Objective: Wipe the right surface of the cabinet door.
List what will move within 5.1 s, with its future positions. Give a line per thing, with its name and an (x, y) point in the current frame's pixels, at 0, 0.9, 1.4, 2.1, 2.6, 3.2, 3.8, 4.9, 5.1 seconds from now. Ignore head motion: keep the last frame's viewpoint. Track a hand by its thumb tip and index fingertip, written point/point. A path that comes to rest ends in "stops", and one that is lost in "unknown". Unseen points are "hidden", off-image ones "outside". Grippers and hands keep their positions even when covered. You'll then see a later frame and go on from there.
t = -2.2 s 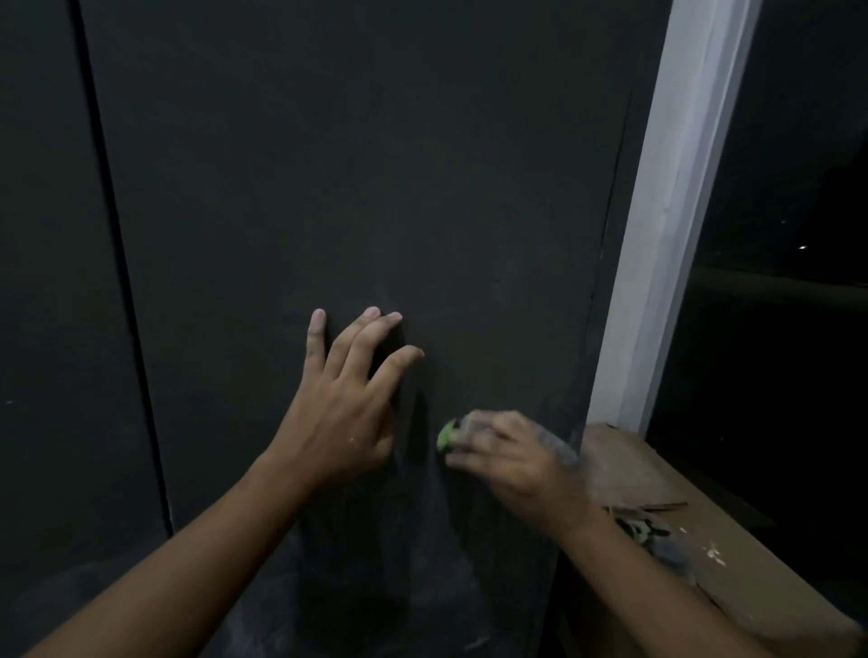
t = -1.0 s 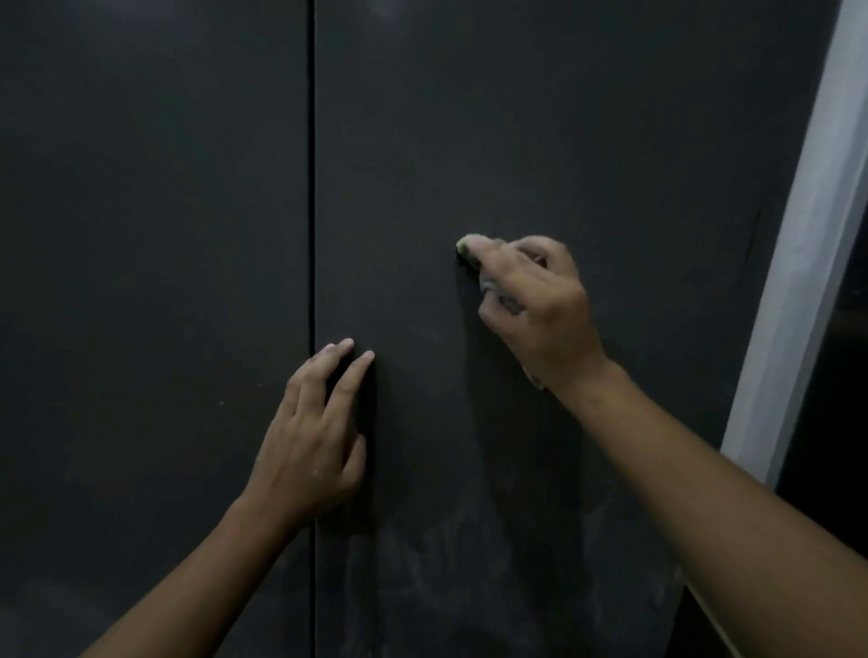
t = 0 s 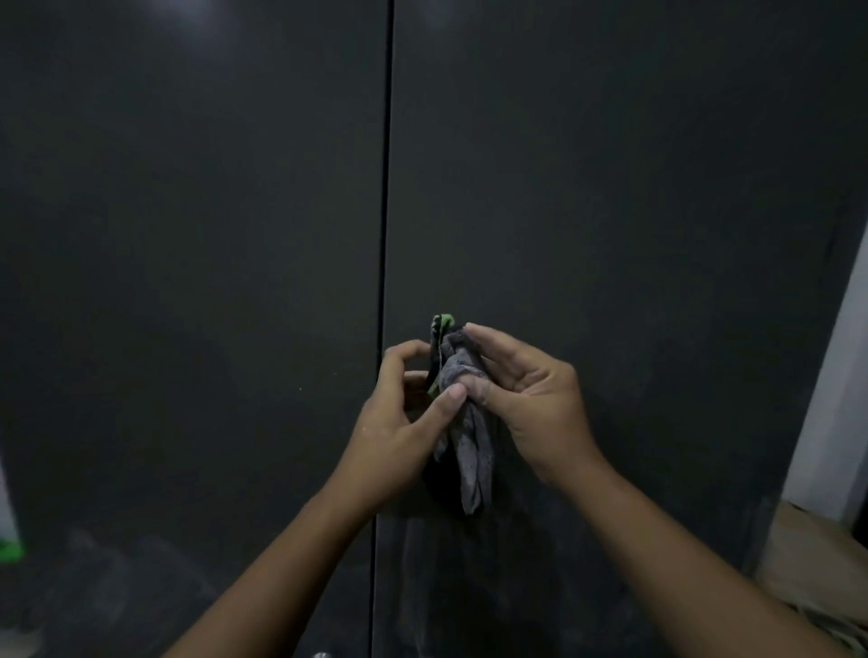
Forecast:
gray, black and green cloth: (461, 393) (581, 299) (653, 419) (678, 489) (671, 416) (698, 356) (544, 352) (520, 438) (624, 280)
left hand: (465, 389)/(443, 349) (611, 307)/(621, 279) (689, 459)/(734, 439) (722, 551)/(747, 553) (683, 373)/(665, 344) (614, 362)/(623, 362) (496, 329)/(503, 284) (471, 369)/(495, 335) (476, 372)/(502, 336)
right hand: (460, 384)/(468, 327) (779, 352)/(802, 298) (807, 368)/(809, 352) (820, 407)/(795, 387) (687, 481)/(678, 393) (700, 367)/(698, 307) (555, 376)/(546, 326) (531, 419)/(511, 412) (644, 280)/(629, 257)

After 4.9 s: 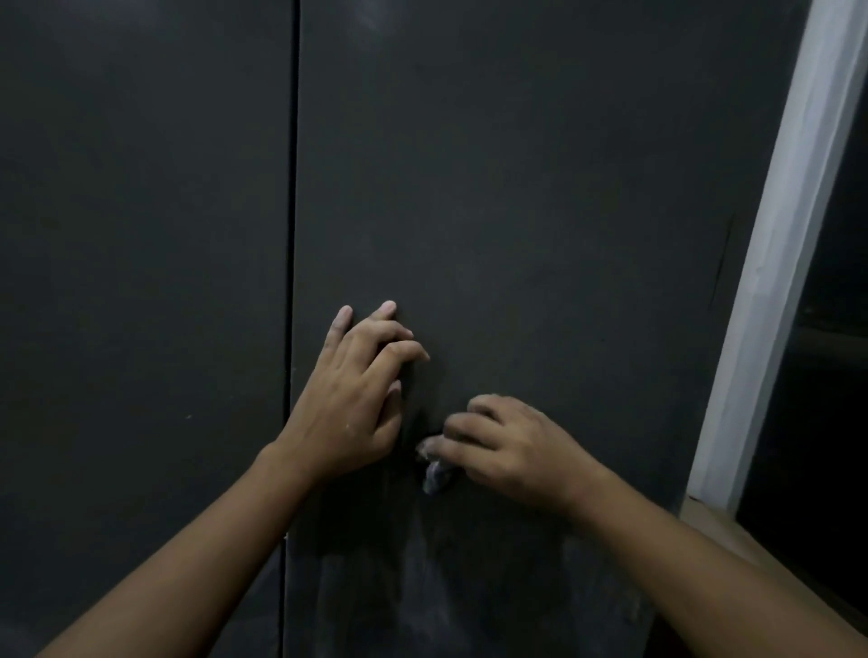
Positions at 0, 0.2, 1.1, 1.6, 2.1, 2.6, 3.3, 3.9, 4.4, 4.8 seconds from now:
gray, black and green cloth: (445, 461) (546, 295) (621, 337) (597, 363) (373, 370) (374, 320) (363, 545) (340, 542) (321, 558) (317, 621)
left hand: (393, 389)/(418, 351) (398, 392)/(426, 353) (516, 419)/(540, 378) (507, 419)/(528, 383) (312, 367)/(309, 307) (264, 409)/(291, 333) (251, 475)/(279, 416) (277, 512)/(302, 456) (287, 501)/(299, 473) (265, 529)/(297, 486)
right hand: (456, 440)/(436, 434) (564, 296)/(550, 273) (638, 336)/(628, 307) (613, 359)/(602, 331) (394, 362)/(373, 345) (407, 320)/(384, 292) (323, 557)/(305, 559) (332, 537)/(323, 528) (316, 545)/(312, 540) (305, 627)/(300, 621)

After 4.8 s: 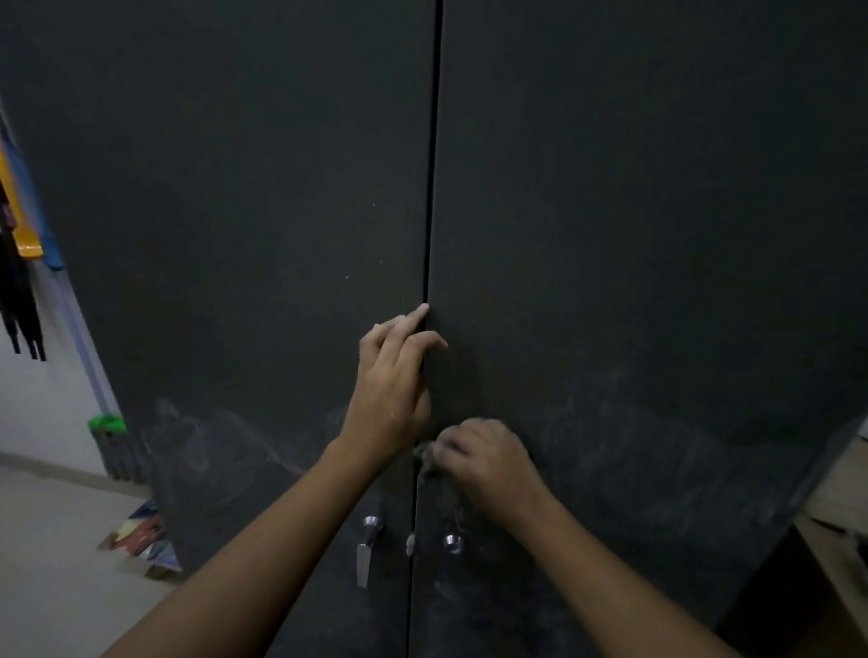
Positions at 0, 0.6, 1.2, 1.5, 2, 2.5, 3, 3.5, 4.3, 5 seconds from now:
gray, black and green cloth: (448, 456) (546, 388) (714, 384) (766, 435) (812, 379) (747, 459) (538, 311) (513, 319) (760, 432) (650, 476)
left hand: (409, 375)/(434, 345) (581, 412)/(557, 363) (754, 404)/(758, 358) (814, 464)/(858, 431) (855, 400)/outside (793, 500)/(833, 482) (544, 335)/(544, 299) (532, 330)/(533, 293) (798, 480)/outside (691, 511)/(731, 487)
right hand: (438, 458)/(435, 453) (611, 423)/(573, 366) outside outside outside outside (797, 417)/outside (799, 399)/outside outside/(858, 420) (808, 466)/(813, 452)

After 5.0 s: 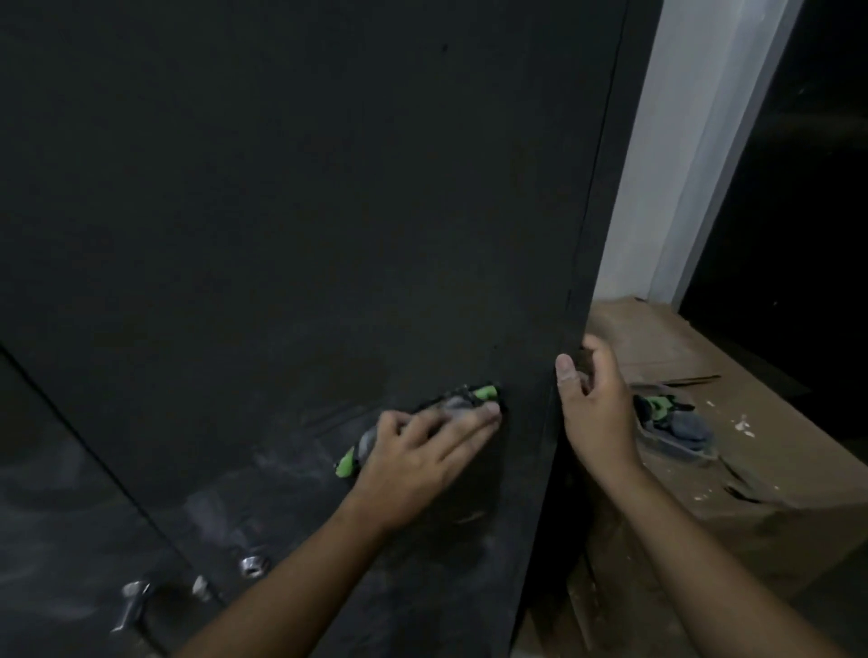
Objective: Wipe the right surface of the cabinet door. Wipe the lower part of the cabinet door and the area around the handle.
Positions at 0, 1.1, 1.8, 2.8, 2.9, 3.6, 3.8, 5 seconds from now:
gray, black and green cloth: (418, 423) (270, 380) (190, 401) (396, 424) (404, 384) (498, 444) (487, 466) (445, 507)
left hand: (463, 444)/(493, 407) (314, 394)/(320, 356) (239, 413)/(243, 382) (438, 441)/(459, 406) (444, 402)/(457, 364) (534, 469)/(563, 443) (544, 488)/(561, 458) (442, 501)/(452, 494)
right hand: (561, 358)/(567, 340) (460, 381)/(460, 297) (379, 392)/(349, 320) (511, 383)/(541, 334) (533, 385)/(570, 330) (579, 385)/(567, 371) (553, 417)/(548, 392) (395, 586)/(450, 512)

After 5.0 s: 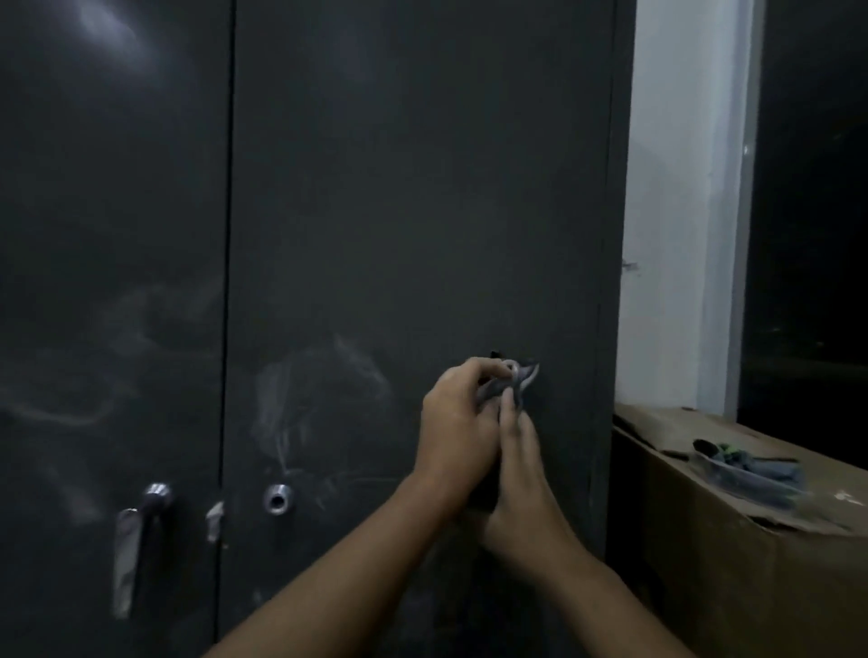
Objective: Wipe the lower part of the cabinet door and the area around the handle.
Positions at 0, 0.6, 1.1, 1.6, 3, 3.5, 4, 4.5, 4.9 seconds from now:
gray, black and green cloth: (502, 385) (353, 293) (296, 364) (248, 393) (437, 375) (432, 381) (376, 452) (474, 364) (500, 493)
left hand: (497, 389)/(509, 369) (238, 384)/(233, 314) (228, 410)/(221, 333) (189, 404)/(197, 313) (323, 435)/(339, 358) (344, 448)/(345, 367) (332, 456)/(333, 380) (329, 452)/(332, 367) (431, 459)/(442, 381)
right hand: (437, 501)/(506, 386) (365, 339)/(347, 291) (329, 382)/(293, 377) (272, 413)/(228, 390) (464, 405)/(429, 370) (465, 396)/(428, 366) (403, 480)/(362, 459) (493, 395)/(468, 348) (528, 512)/(493, 496)

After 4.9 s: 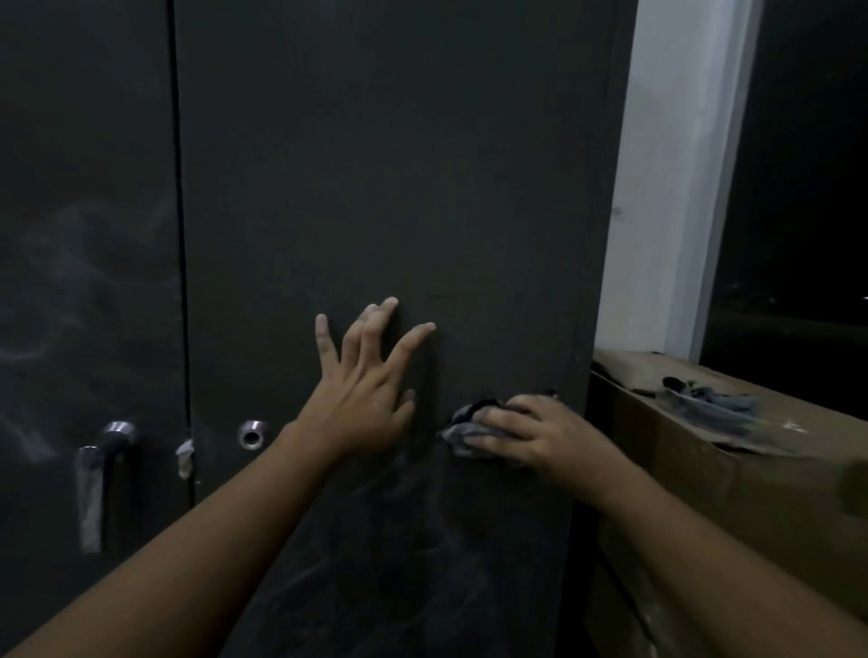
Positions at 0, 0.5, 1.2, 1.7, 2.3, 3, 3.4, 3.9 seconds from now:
gray, black and green cloth: (481, 427) (525, 459) (546, 490) (566, 430) (484, 413) (418, 410) (350, 502) (289, 479)
left hand: (413, 395)/(425, 317) (421, 394)/(425, 324) (421, 394)/(429, 324) (419, 396)/(427, 323) (422, 392)/(430, 327) (263, 436)/(281, 420) (254, 445)/(264, 432) (160, 479)/(182, 435)
right hand: (509, 444)/(474, 431) (540, 474)/(518, 452) (560, 513)/(538, 487) (578, 457)/(558, 423) (498, 439)/(477, 402) (438, 431)/(414, 400) (375, 512)/(336, 506) (315, 499)/(275, 483)

